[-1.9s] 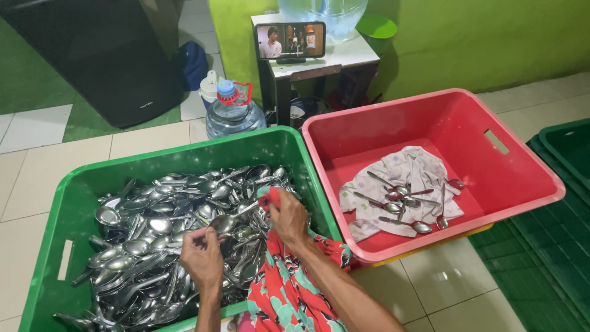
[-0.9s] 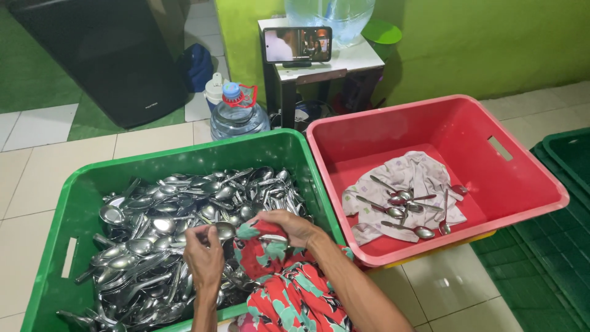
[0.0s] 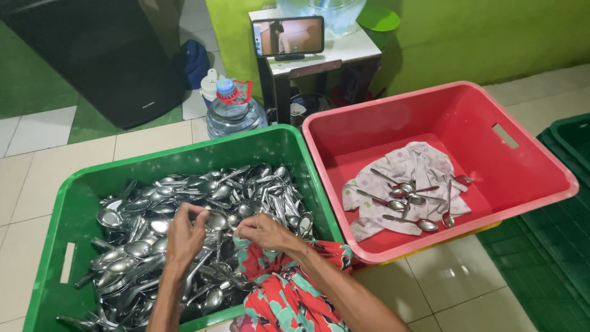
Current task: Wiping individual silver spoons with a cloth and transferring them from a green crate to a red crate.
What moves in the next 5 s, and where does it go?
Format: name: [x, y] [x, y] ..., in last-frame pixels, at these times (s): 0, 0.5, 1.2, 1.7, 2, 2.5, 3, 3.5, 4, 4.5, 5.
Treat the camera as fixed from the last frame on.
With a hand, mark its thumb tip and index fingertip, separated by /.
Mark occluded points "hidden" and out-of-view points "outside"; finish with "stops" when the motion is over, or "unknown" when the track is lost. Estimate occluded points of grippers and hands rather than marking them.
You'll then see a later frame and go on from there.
red floral cloth: [288, 290] [286, 290] [287, 287] [290, 292] [289, 291] [284, 281] [289, 290] [289, 292] [289, 290] [289, 291] [289, 278]
silver spoon: [224, 224] [217, 225] [236, 196] [227, 205] [207, 212] [239, 209] [251, 227] [249, 226] [252, 226] [241, 213] [246, 215]
left hand: [208, 215]/[205, 214] [195, 211]/[194, 211] [259, 253]/[259, 254] [242, 218]/[251, 210] [216, 214]/[235, 212] [233, 229]/[247, 231] [250, 239]/[260, 250] [248, 238]/[256, 250] [251, 239]/[260, 251] [239, 244]/[246, 238] [244, 237]/[251, 240]
right hand: [237, 236]/[238, 242] [237, 241]/[239, 246] [252, 216]/[252, 222] [247, 222]/[246, 229] [244, 232]/[246, 243] [260, 208]/[258, 198] [256, 210]/[255, 209] [254, 219]/[255, 217] [262, 211]/[260, 213] [240, 229]/[234, 222] [273, 197]/[269, 191]

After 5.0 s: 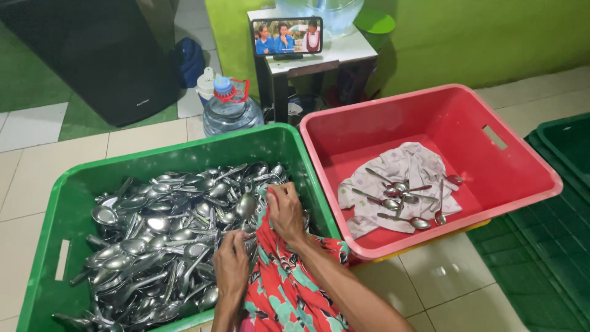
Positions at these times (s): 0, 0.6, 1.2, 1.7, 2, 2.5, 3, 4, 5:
silver spoon: [243, 214] [250, 226] [252, 224] [235, 221] [240, 230] [243, 227] [245, 230] [248, 226] [251, 218]
left hand: [241, 236]/[249, 239] [247, 240]/[249, 240] [247, 242]/[250, 245] [229, 241]/[231, 239] [235, 242]/[239, 241] [239, 242]/[242, 242] [240, 243]/[246, 240] [240, 242]/[244, 236] [249, 239]/[260, 242]
right hand: [270, 197]/[266, 190] [251, 211]/[248, 203] [270, 198]/[264, 195] [257, 204]/[254, 198] [246, 217]/[246, 216] [257, 206]/[256, 210] [251, 210]/[252, 212] [258, 204]/[259, 205] [264, 194]/[250, 197]

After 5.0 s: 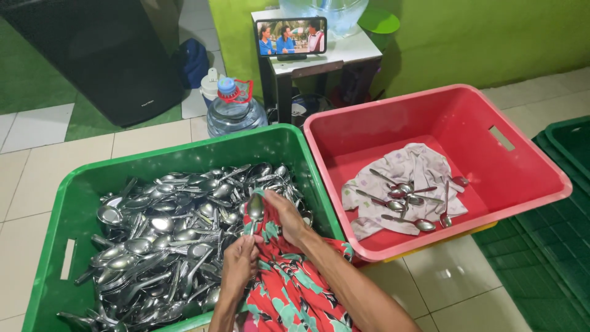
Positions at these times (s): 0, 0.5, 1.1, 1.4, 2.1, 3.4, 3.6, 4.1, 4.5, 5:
red floral cloth: [288, 277] [288, 282] [287, 290] [287, 281] [290, 296] [286, 287] [285, 287] [287, 289] stops
silver spoon: [254, 217] [259, 208] [230, 225] [229, 238] [207, 220] [221, 217] [220, 220] [206, 220] [201, 221] [194, 199]
left hand: [252, 238]/[263, 241] [250, 234]/[235, 227] [207, 211]/[219, 194] [189, 208]/[211, 205] [180, 197]/[192, 194] [212, 197]/[215, 206] [204, 199]/[209, 206] [186, 196]/[192, 204] [177, 196]/[185, 202] [199, 206]/[211, 200]
right hand: [267, 193]/[254, 196] [257, 210]/[253, 201] [238, 235]/[244, 234] [263, 203]/[257, 198] [242, 252]/[221, 221] [224, 236]/[228, 237] [224, 235]/[230, 240] [226, 241]/[235, 246] [227, 244]/[241, 251] [242, 237]/[237, 238]

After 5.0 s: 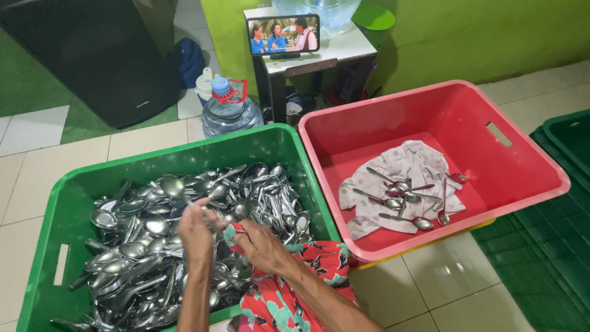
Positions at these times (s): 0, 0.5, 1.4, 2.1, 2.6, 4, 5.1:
red floral cloth: [286, 290] [284, 288] [283, 279] [285, 282] [285, 288] [288, 291] [268, 268]
silver spoon: [191, 199] [236, 229] [238, 223] [246, 209] [203, 251] hidden hidden
left hand: [196, 207]/[208, 200] [230, 235]/[239, 246] [231, 244]/[241, 247] [247, 225]/[245, 238] [160, 199]/[188, 198] [137, 239]/[140, 231] [209, 221]/[212, 222]
right hand: [239, 236]/[235, 237] [238, 213]/[238, 208] [260, 191]/[263, 194] [245, 212]/[247, 219] [232, 235]/[232, 243] [229, 246]/[245, 255] [248, 221]/[242, 220]

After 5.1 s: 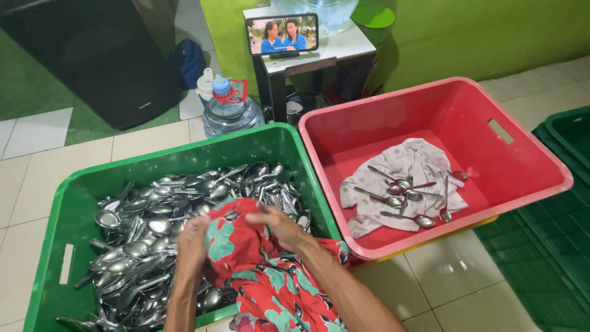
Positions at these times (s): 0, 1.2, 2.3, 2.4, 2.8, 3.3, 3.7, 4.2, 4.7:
red floral cloth: [267, 267] [316, 253] [280, 262] [278, 269] [275, 272] [274, 273] [281, 284] [278, 291] [280, 296]
silver spoon: hidden hidden [245, 187] [245, 209] [237, 225] [230, 221] [245, 210] [212, 224] [170, 222]
left hand: [209, 221]/[212, 222] [292, 189]/[271, 191] [236, 209]/[242, 210] [241, 222]/[247, 226] [221, 243]/[226, 245] [224, 252]/[226, 249] [269, 251]/[249, 234] [193, 206]/[211, 209] [143, 221]/[151, 214]
right hand: [247, 221]/[242, 219] [251, 243]/[254, 236] [270, 188]/[274, 189] [260, 200]/[258, 196] [266, 196]/[268, 193] [261, 195]/[255, 192] [246, 217]/[253, 217] [227, 234]/[237, 239] [242, 248]/[239, 247]

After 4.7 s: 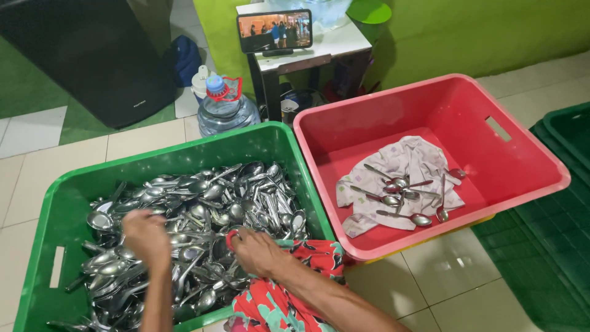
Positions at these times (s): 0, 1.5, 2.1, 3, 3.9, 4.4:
red floral cloth: [281, 293] [278, 284] [277, 279] [275, 278] [277, 290] [284, 287]
silver spoon: [171, 221] [474, 199] stops
silver spoon: hidden hidden hidden [214, 216] [238, 230] [247, 220]
left hand: [143, 221]/[151, 214] [220, 236]/[213, 232] [183, 231]/[181, 229] [209, 246]/[216, 239] [234, 244]/[239, 249] [237, 247]/[242, 249]
right hand: [243, 246]/[240, 245] [254, 214]/[255, 212] [261, 213]/[262, 211] [253, 210]/[248, 209] [248, 212]/[246, 212] [263, 200]/[258, 194]

